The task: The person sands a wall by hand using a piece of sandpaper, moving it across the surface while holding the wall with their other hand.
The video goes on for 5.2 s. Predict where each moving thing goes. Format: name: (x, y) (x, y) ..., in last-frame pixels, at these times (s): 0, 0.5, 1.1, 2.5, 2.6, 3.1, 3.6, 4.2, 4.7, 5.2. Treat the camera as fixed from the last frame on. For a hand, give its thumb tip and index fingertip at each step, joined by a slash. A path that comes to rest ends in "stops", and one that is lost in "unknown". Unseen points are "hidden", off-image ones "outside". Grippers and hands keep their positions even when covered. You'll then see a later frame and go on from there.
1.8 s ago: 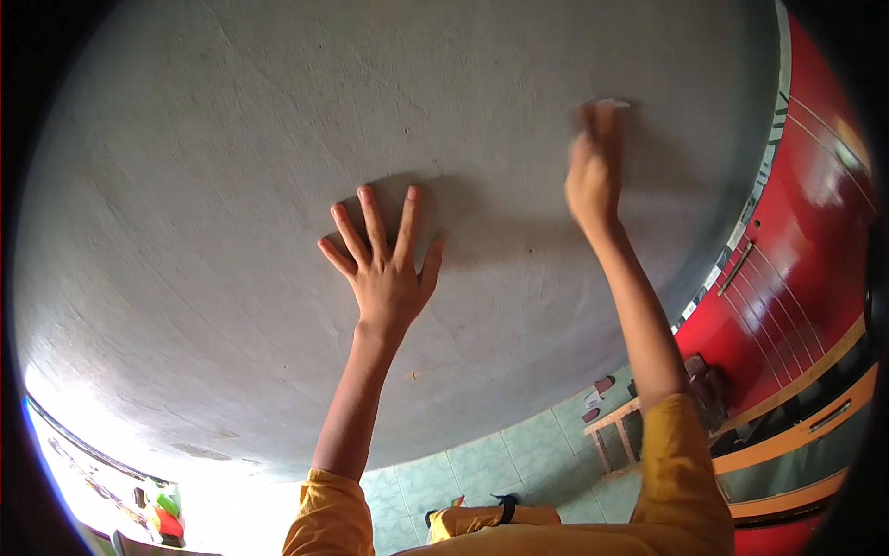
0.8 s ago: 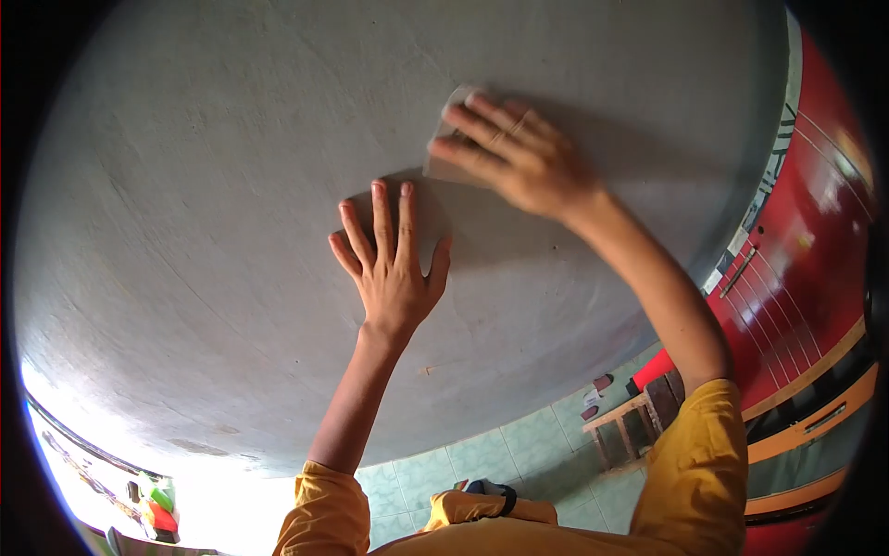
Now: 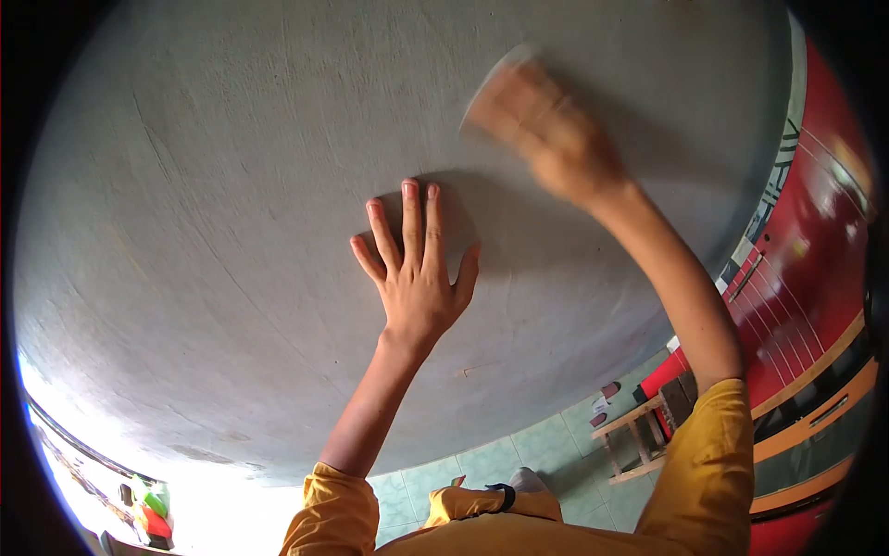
piece of sandpaper: (503, 95) (456, 155) (471, 38) (528, 283) (579, 240) (605, 168) (670, 99) (674, 190) (709, 179) (654, 219)
right hand: (519, 124)/(489, 99) (484, 160)/(450, 142) (480, 79)/(446, 55) (498, 298)/(509, 272) (551, 254)/(570, 225) (615, 163)/(610, 139) (660, 130)/(656, 105) (667, 200)/(673, 183) (675, 193)/(678, 169) (635, 229)/(650, 203)

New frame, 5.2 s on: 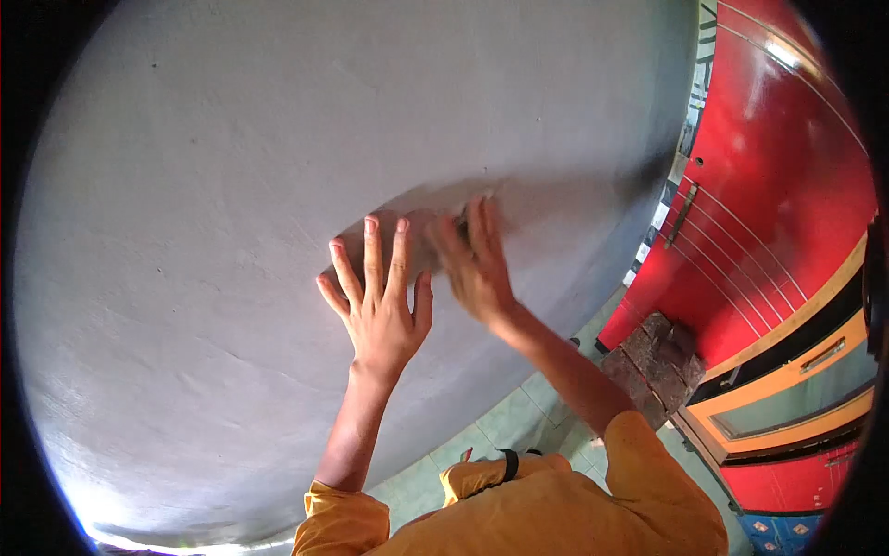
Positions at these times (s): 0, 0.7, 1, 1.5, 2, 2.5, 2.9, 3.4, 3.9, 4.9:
piece of sandpaper: (465, 225) (459, 237) (474, 218) (421, 270) (379, 241) (304, 154) (325, 20) (229, 165) (262, 145) (288, 148)
left hand: (418, 274)/(403, 225) (369, 319)/(362, 273) (361, 323)/(358, 278) (347, 318)/(347, 274) (318, 317)/(307, 270) (310, 308)/(290, 264) (320, 295)/(298, 255) (316, 298)/(291, 258) (308, 294)/(285, 258) unknown
right hand: (445, 246)/(442, 212) (433, 258)/(457, 223) (440, 242)/(464, 205) (390, 287)/(399, 256) (378, 259)/(365, 230) (306, 196)/(257, 175) (312, 93)/(262, 58) (259, 162)/(208, 159) (290, 176)/(244, 168) (318, 171)/(270, 170)

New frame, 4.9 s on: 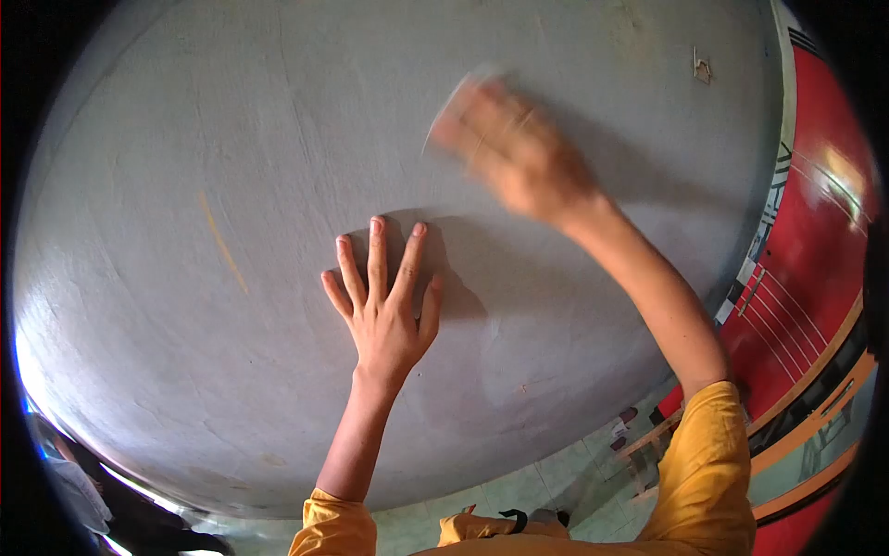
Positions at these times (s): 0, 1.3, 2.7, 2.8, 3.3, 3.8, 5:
piece of sandpaper: (465, 117) (523, 280) (598, 330) (650, 278) (692, 222) (690, 240) (692, 222)
right hand: (480, 153)/(445, 127) (491, 294)/(508, 262) (586, 330)/(599, 310) (637, 283)/(645, 265) (681, 231)/(688, 215) (673, 248)/(688, 231) (680, 229)/(689, 210)

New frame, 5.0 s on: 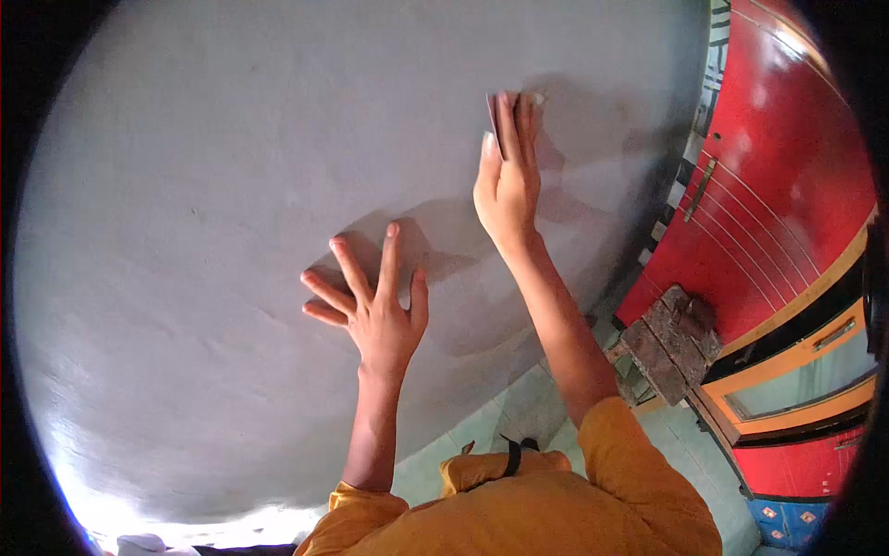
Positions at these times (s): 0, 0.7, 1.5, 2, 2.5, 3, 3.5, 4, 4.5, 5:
piece of sandpaper: (513, 118) (380, 185) (258, 345) (244, 332) (297, 381) (246, 358) (234, 354) (339, 382) (350, 388) (396, 341)
left hand: (416, 273)/(395, 234) (304, 355)/(277, 329) (276, 395)/(243, 374) (282, 407)/(252, 385) (266, 416)/(241, 399) (272, 413)/(248, 397) (274, 413)/(249, 398) (280, 411)/(252, 396) (295, 407)/(267, 390) (324, 382)/(297, 359)
right hand: (485, 140)/(499, 98) (352, 213)/(363, 167) (264, 357)/(235, 346) (243, 344)/(221, 325) (292, 389)/(274, 380) (249, 376)/(227, 361) (237, 371)/(215, 357) (323, 389)/(324, 370) (338, 394)/(342, 374) (379, 351)/(392, 326)

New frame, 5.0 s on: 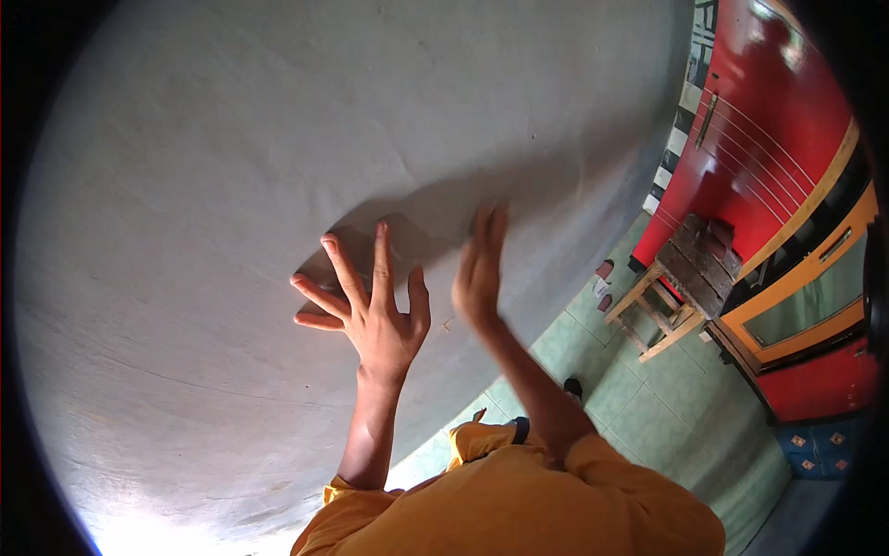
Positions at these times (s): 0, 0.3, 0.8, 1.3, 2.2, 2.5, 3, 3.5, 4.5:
piece of sandpaper: (489, 224) (524, 205) (575, 134) (615, 33) (628, 17) outside outside outside outside
left hand: (410, 275)/(387, 229) (472, 216)/(455, 163) (529, 165)/(517, 113) (534, 155)/(525, 110) (532, 156)/(525, 110) (552, 142)/(549, 95) (586, 25)/outside (579, 23)/outside (580, 19)/outside
right hand: (467, 240)/(482, 207) (502, 219)/(512, 186) (556, 154)/(563, 124) (600, 45)/(603, 22) (597, 42)/(605, 18) (613, 4)/outside outside outside outside

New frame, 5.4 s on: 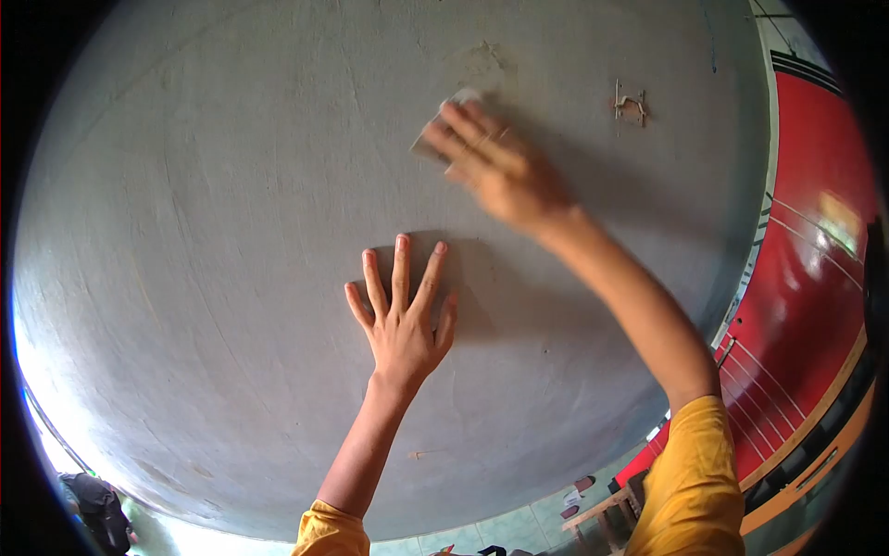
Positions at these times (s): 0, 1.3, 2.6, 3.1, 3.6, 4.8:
piece of sandpaper: (447, 131) (488, 86) (510, 104) (401, 187) (389, 128) (311, 184)
left hand: (446, 297)/(440, 252) (382, 246)/(365, 198) (358, 267)/(357, 224) (359, 271)/(356, 225) (346, 270)/(341, 223) (311, 255)/(294, 214)
right hand: (460, 154)/(451, 118) (470, 120)/(459, 91) (489, 129)/(489, 99) (422, 184)/(405, 157) (379, 165)/(367, 131) (324, 193)/(303, 173)

